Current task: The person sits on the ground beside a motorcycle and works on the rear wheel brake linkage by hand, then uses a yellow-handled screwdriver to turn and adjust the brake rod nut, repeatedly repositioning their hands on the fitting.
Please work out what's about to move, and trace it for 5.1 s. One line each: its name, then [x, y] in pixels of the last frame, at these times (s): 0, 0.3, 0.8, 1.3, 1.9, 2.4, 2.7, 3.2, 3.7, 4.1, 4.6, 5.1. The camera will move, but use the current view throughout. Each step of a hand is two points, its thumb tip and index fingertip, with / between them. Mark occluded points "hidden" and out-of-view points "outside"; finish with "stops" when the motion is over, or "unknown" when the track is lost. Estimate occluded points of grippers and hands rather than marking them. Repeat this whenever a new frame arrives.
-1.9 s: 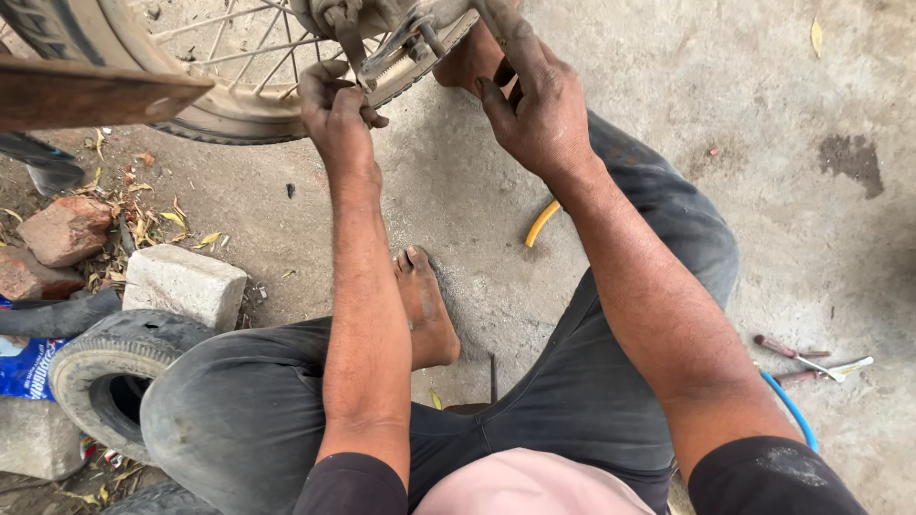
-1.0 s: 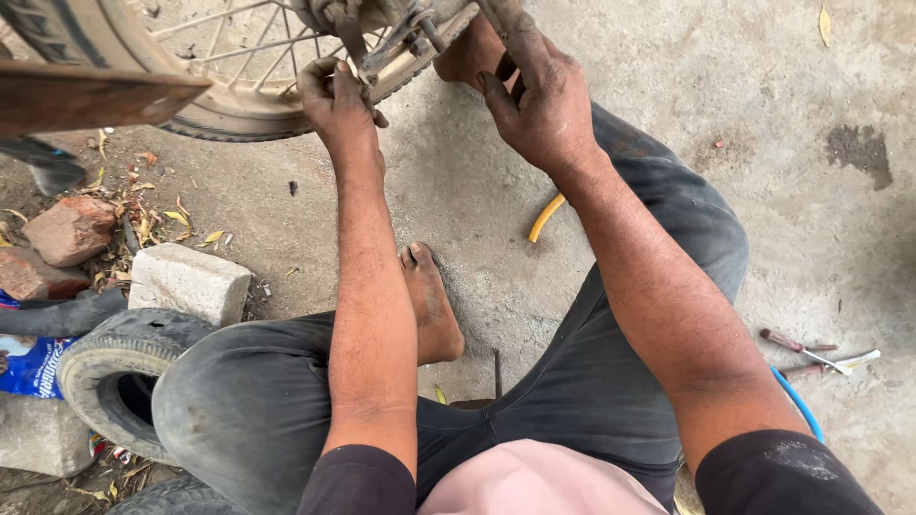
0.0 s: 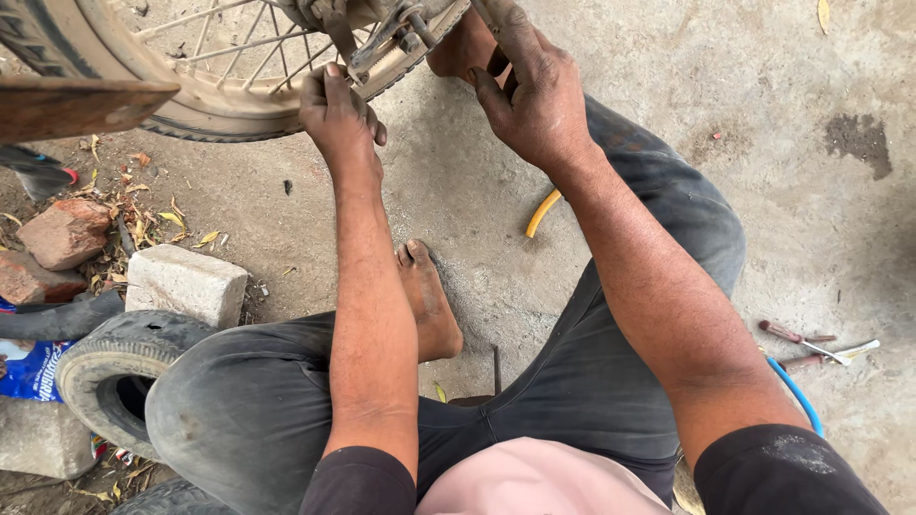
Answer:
right hand: [477, 72]/outside [477, 71]/outside [477, 70]/outside [476, 72]/outside [477, 69]/outside [479, 65]/outside [482, 66]/outside [485, 62]/outside [483, 56]/[487, 10] [483, 53]/[489, 4] [483, 59]/[498, 53] [486, 68]/[502, 49]

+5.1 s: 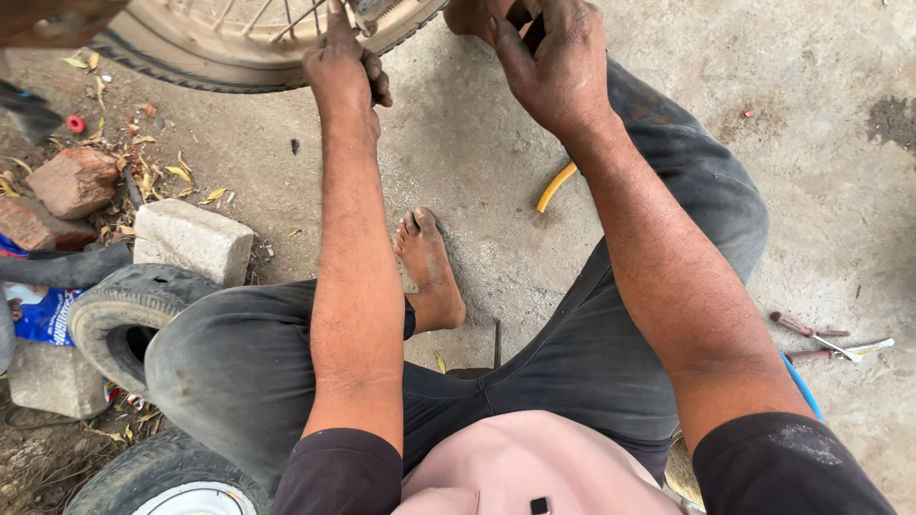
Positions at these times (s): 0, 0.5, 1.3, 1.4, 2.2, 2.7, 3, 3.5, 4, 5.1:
yellow-handled pliers: [557, 182] [557, 182] [557, 182] [604, 197] [707, 375] [515, 265] [448, 178] [399, 87] [399, 51] [414, 47]
small brake rod nut: [354, 34] [353, 34] hidden hidden [354, 15] [356, 14] [358, 23] [362, 31] [353, 28] [342, 27]
left hand: [334, 15]/[363, 43] [354, 29]/[353, 32] [337, 26]/[362, 54] [339, 28]/[363, 53] outside/[376, 11] outside/[374, 17] [358, 14]/[370, 23] [366, 23]/[369, 31] [348, 12]/[368, 37] [339, 20]/[353, 24]
right hand: [503, 26]/[522, 5] [502, 22]/outside [501, 164]/[526, 162] [533, 159]/[557, 161] [519, 157]/[501, 145] [449, 196]/[447, 181] [448, 156]/[442, 142] [423, 124]/[418, 94] [430, 92]/[426, 67] [430, 97]/[424, 73]

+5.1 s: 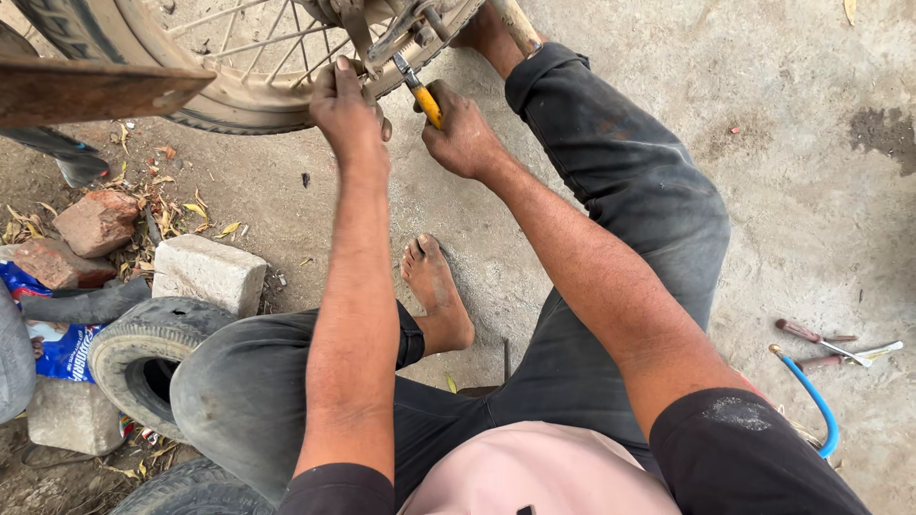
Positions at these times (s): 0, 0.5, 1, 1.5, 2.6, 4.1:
left hand: [346, 66]/[359, 69] [352, 64]/[364, 63] [356, 67]/[364, 65] [349, 64]/[361, 68] [359, 49]/[363, 43] [354, 55]/[361, 58]
right hand: [433, 131]/[426, 109] [434, 129]/[427, 107] [432, 130]/[429, 106] [433, 133]/[429, 105] [422, 115]/[414, 89] [434, 119]/[426, 96]

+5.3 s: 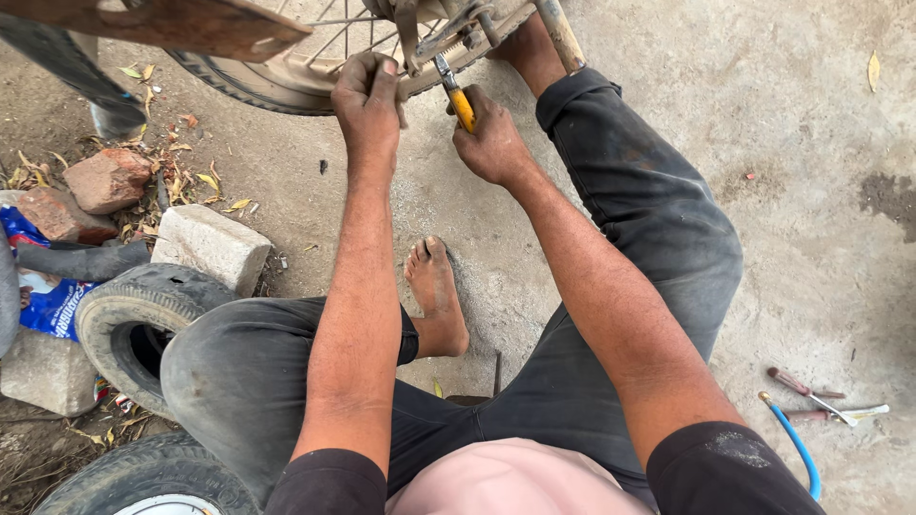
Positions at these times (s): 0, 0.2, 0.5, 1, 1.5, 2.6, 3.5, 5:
left hand: [389, 59]/[396, 63] [396, 57]/[400, 62] [385, 56]/[397, 68] [394, 53]/[397, 61] [386, 60]/[398, 68] [391, 55]/[399, 79] [395, 62]/[403, 94] [380, 56]/[389, 63]

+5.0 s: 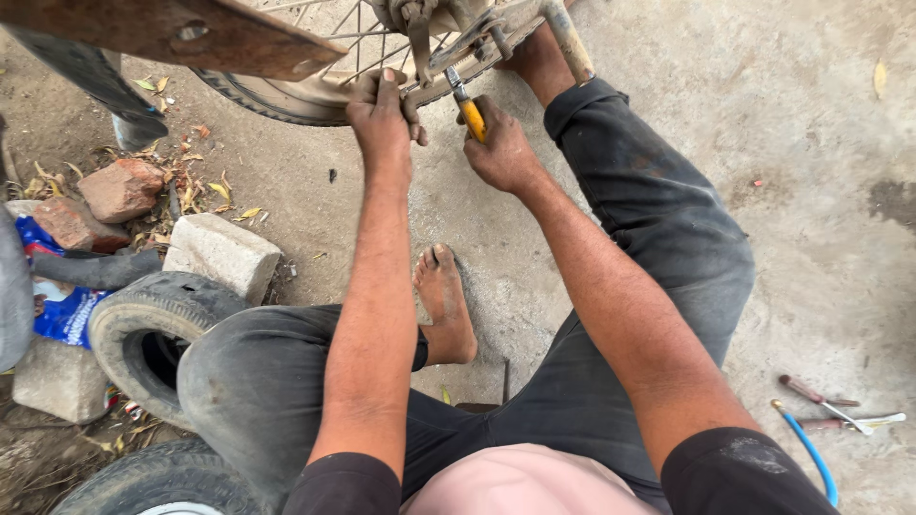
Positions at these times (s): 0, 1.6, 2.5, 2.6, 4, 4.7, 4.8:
yellow-handled pliers: [468, 109] [469, 132] [508, 172] stops
small brake rod nut: [398, 82] [426, 83] hidden hidden hidden hidden hidden
metal brake lever arm: [419, 47] [419, 47] [393, 54] [394, 52] [398, 58] stops
left hand: [391, 69]/[401, 77] [438, 79]/[429, 73] [397, 88]/[385, 91] [406, 86]/[391, 88] [422, 95]/[418, 100] [428, 90]/[426, 105] [422, 93]/[415, 101]
right hand: [475, 145]/[466, 120] [476, 159]/[472, 119] [529, 5]/[531, 13] [531, 13]/[516, 30] [425, 102]/[421, 123] [481, 80]/[482, 88] [474, 78]/[476, 79]

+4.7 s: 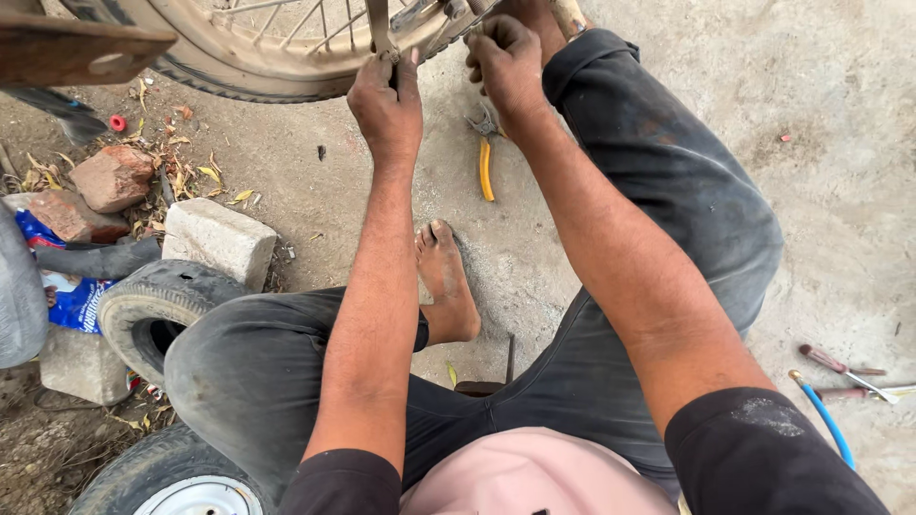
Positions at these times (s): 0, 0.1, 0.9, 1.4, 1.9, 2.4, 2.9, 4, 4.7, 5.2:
small metal coil spring: hidden hidden hidden hidden hidden hidden hidden [390, 103] [419, 114] [442, 106]
left hand: [411, 51]/[410, 69] [404, 56]/[397, 65] [379, 44]/[367, 59] [394, 58]/[374, 41] [390, 60]/[377, 41] [390, 58]/[378, 27] [392, 55]/[384, 27] [354, 76]/[399, 82] [406, 49]/[416, 59] [420, 40]/[434, 53]
right hand: [470, 37]/[471, 45] [460, 35]/[462, 37] [439, 31]/[427, 16] [458, 44]/[470, 45] [436, 73]/[450, 74] [450, 50]/[465, 55] [450, 56]/[464, 61] [396, 111]/[405, 77] outside unknown

